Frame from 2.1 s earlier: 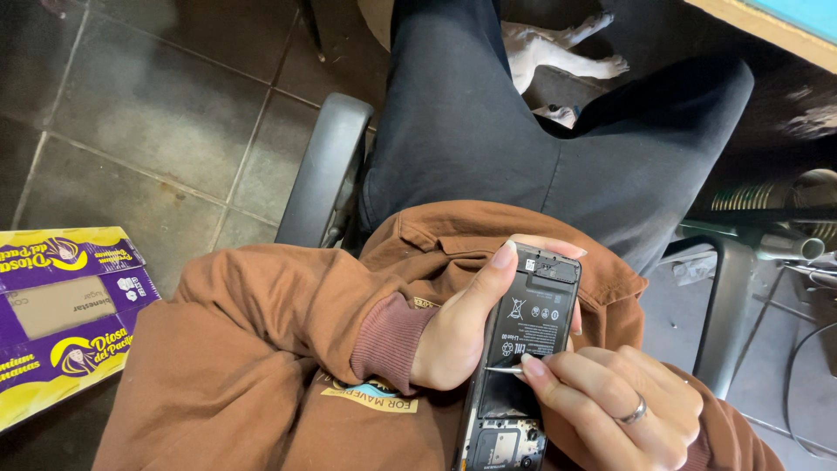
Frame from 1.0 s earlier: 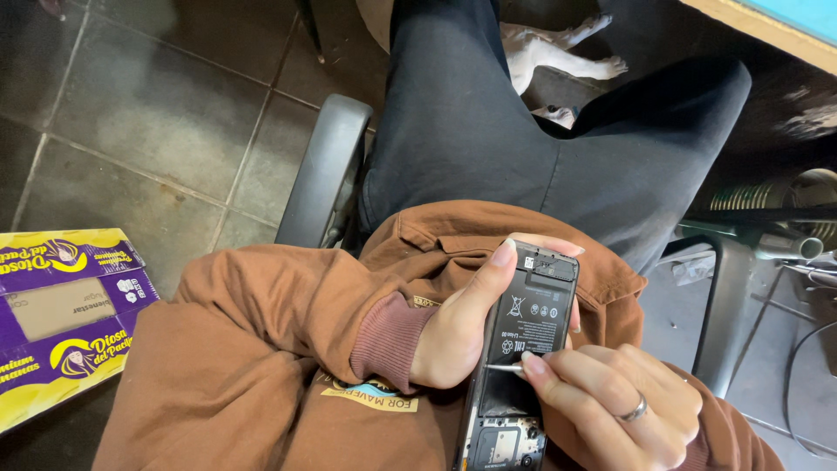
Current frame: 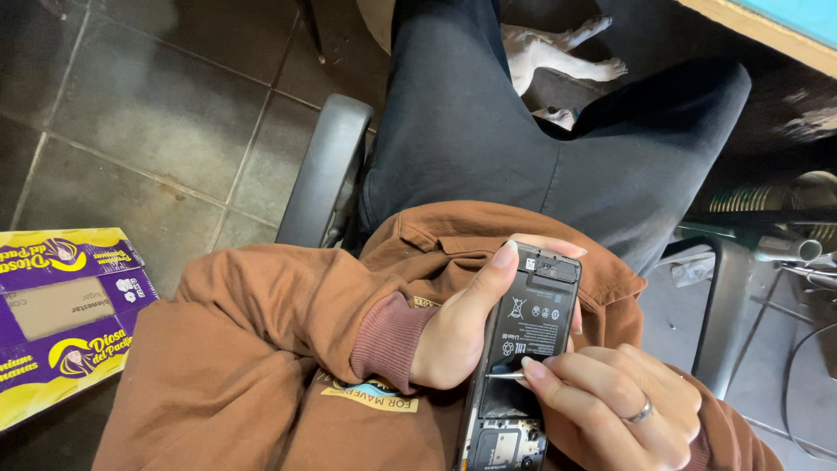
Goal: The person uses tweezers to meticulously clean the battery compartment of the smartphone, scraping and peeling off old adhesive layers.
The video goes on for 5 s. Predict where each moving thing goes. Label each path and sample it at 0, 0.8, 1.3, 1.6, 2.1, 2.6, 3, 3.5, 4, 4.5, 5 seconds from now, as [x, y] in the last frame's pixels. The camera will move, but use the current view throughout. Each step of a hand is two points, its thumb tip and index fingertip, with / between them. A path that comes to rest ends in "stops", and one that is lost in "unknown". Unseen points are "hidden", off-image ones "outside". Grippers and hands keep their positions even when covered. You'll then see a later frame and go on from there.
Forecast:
right hand: [538, 362]/[524, 363] [535, 353]/[521, 358] [556, 377]/[525, 353] [578, 374]/[527, 363] [629, 380]/[628, 344] [587, 378]/[541, 370] [590, 384]/[545, 360] [592, 404]/[548, 373] [582, 389]/[539, 376] [592, 387]/[545, 374] [627, 377]/[642, 339]

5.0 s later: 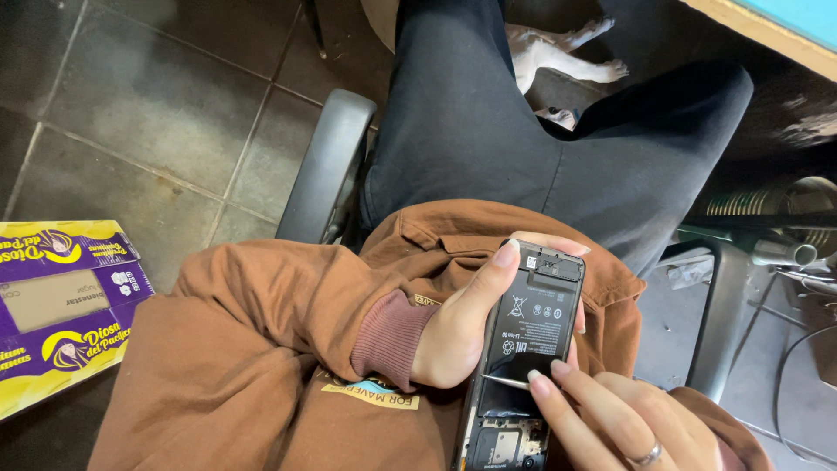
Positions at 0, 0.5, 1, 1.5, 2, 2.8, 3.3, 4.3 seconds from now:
right hand: [629, 381]/[646, 344] [577, 416]/[537, 372] [570, 389]/[541, 363] [574, 402]/[538, 368] [574, 400]/[536, 371] [578, 405]/[543, 371] [581, 396]/[544, 367] [576, 388]/[548, 373]

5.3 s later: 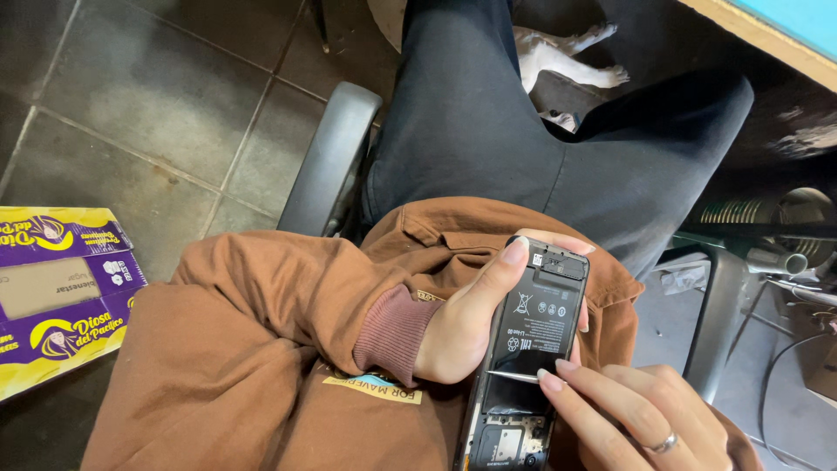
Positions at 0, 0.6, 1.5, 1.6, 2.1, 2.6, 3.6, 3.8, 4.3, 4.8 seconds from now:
right hand: [586, 391]/[544, 369] [588, 385]/[546, 370] [585, 390]/[548, 374] [586, 396]/[546, 373] [585, 413]/[546, 384] [604, 395]/[550, 373] [592, 395]/[551, 372] [586, 384]/[544, 372] [593, 401]/[548, 380] [595, 389]/[545, 377]

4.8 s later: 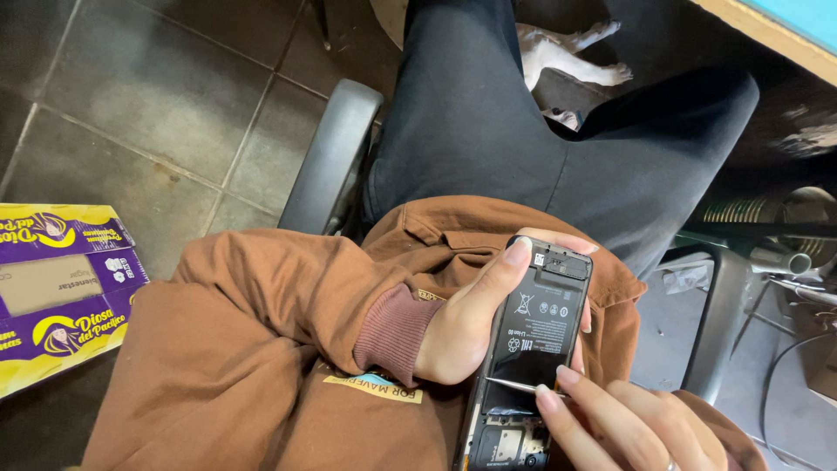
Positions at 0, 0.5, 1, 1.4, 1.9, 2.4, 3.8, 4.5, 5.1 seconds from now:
right hand: [599, 392]/[549, 379] [583, 388]/[550, 370] [579, 379]/[556, 371] [591, 390]/[554, 370] [589, 396]/[553, 383] [601, 406]/[544, 378] [571, 399]/[544, 379] [581, 392]/[546, 374] [582, 396]/[550, 371]

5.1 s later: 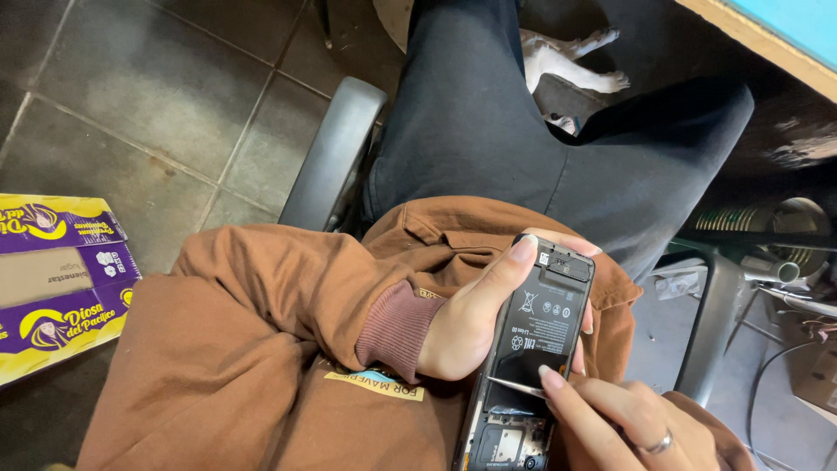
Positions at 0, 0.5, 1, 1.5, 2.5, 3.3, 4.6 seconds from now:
right hand: [583, 394]/[552, 369] [580, 433]/[543, 382] [622, 435]/[584, 410] [581, 381]/[556, 369] [577, 395]/[544, 376] [575, 411]/[546, 380] [593, 409]/[549, 386]

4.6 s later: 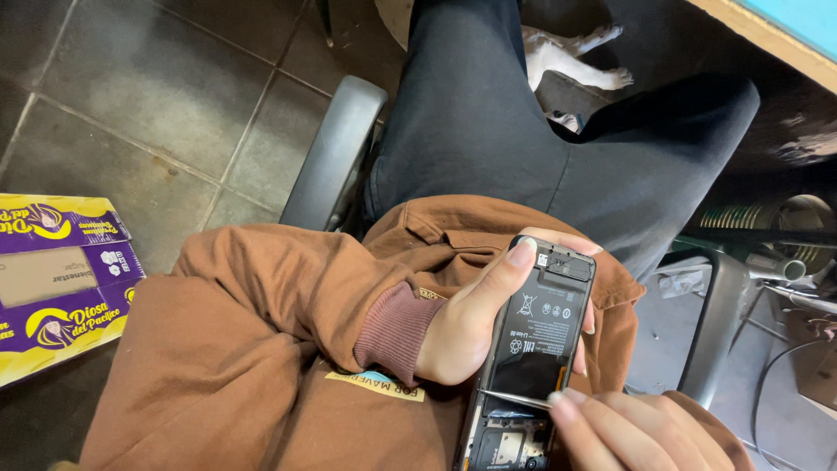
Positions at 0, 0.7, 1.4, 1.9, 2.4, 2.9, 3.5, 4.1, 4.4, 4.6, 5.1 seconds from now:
opened smartphone with exposed battery: [527, 356] [527, 356] [522, 357] [524, 357] [525, 356] [524, 357] [524, 357] [525, 357] [514, 367] [500, 373] [475, 381]
metal tweezers: [527, 400] [520, 400] [521, 392] [526, 396] [527, 397] [523, 401] [524, 400] [534, 405] [592, 325] [587, 288] [542, 223]
left hand: [523, 242]/[591, 255] [525, 244]/[592, 253] [524, 238]/[584, 257] [523, 237]/[584, 256] [524, 235]/[584, 254] [521, 240]/[586, 254] [523, 240]/[586, 257] [523, 240]/[586, 255] [513, 248]/[573, 264] [485, 257]/[547, 266] [431, 280]/[495, 271]
right hand: [595, 410]/[551, 386] [582, 407]/[548, 383] [577, 398]/[548, 367] [580, 401]/[548, 375] [587, 402]/[552, 382] [576, 399]/[544, 388] [577, 406]/[547, 384] [578, 410]/[555, 394] [610, 330]/[598, 324] [591, 296]/[579, 284] [552, 228]/[534, 227]

